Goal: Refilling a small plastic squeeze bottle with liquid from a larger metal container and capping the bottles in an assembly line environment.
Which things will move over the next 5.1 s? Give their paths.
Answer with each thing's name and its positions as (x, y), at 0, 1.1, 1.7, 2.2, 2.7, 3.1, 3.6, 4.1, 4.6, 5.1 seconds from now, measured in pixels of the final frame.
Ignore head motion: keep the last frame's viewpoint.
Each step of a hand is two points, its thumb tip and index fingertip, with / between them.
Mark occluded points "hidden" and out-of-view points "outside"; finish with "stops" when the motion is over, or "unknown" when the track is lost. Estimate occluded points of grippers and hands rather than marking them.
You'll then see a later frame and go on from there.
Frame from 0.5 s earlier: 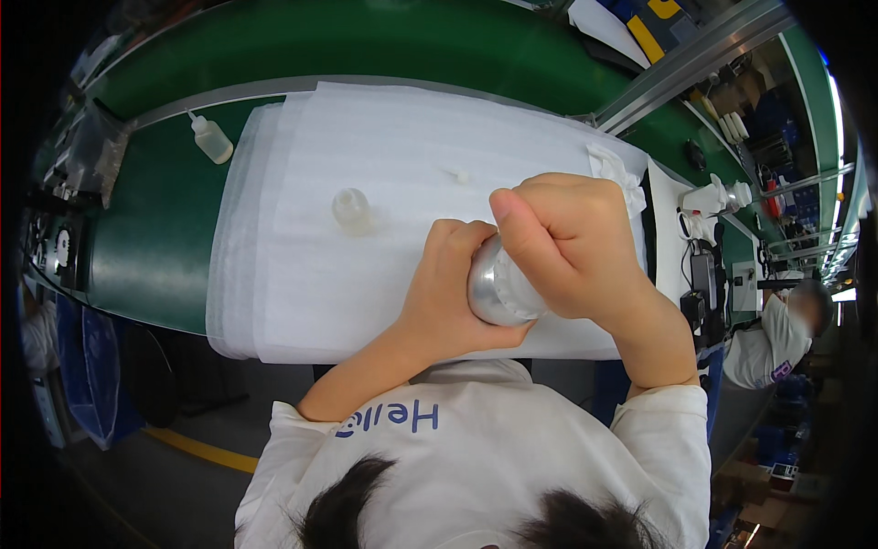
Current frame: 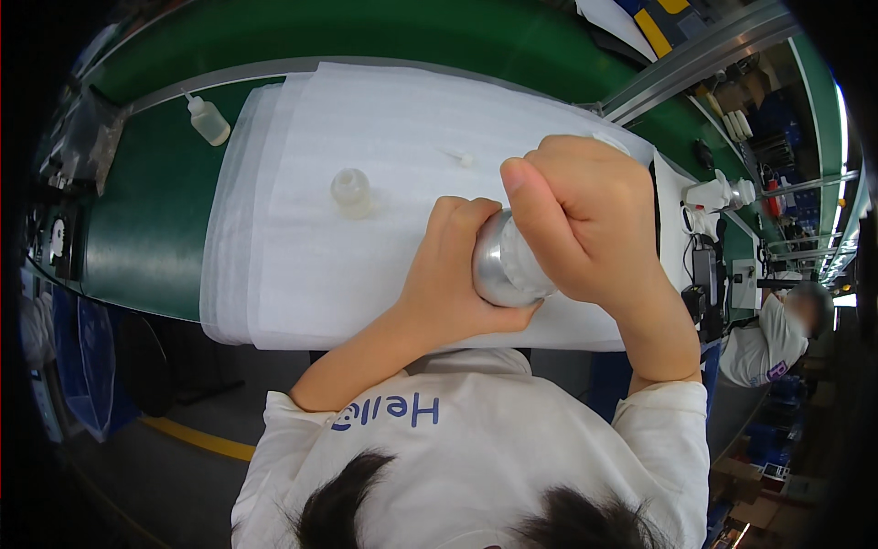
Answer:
large silver aluminum bottle: (510, 261) (513, 267) (522, 267) (522, 260) (521, 252) (518, 256) (522, 264) (531, 270) (532, 269) (527, 256)
right hand: (517, 176)/(549, 215) (511, 182)/(549, 232) (529, 193)/(537, 232) (540, 196)/(550, 238) (520, 174)/(550, 208) (506, 175)/(541, 212) (507, 188)/(532, 230) (540, 193)/(549, 238) (549, 191)/(557, 237) (577, 189)/(587, 239)

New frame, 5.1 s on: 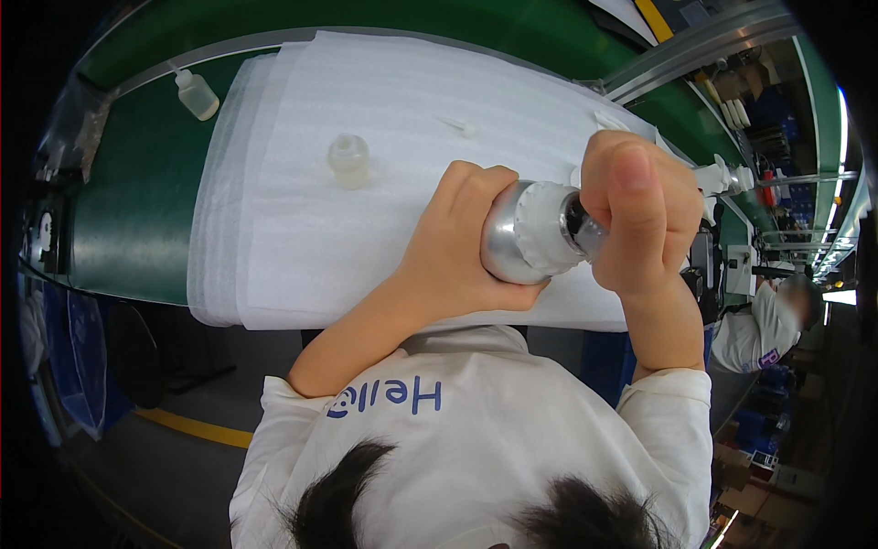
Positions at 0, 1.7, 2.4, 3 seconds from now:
large silver aluminum bottle: (532, 231) (516, 233) (504, 226) (508, 224)
translucent plastic inner stopper: (591, 233) (617, 191) (598, 207) (604, 258)
left hand: (532, 276)/(530, 188) (522, 281)/(507, 184) (516, 273)/(499, 179) (507, 268)/(497, 176)
right hand: (598, 158)/(601, 212) (631, 184)/(604, 162) (626, 214)/(620, 174) (603, 272)/(630, 259)

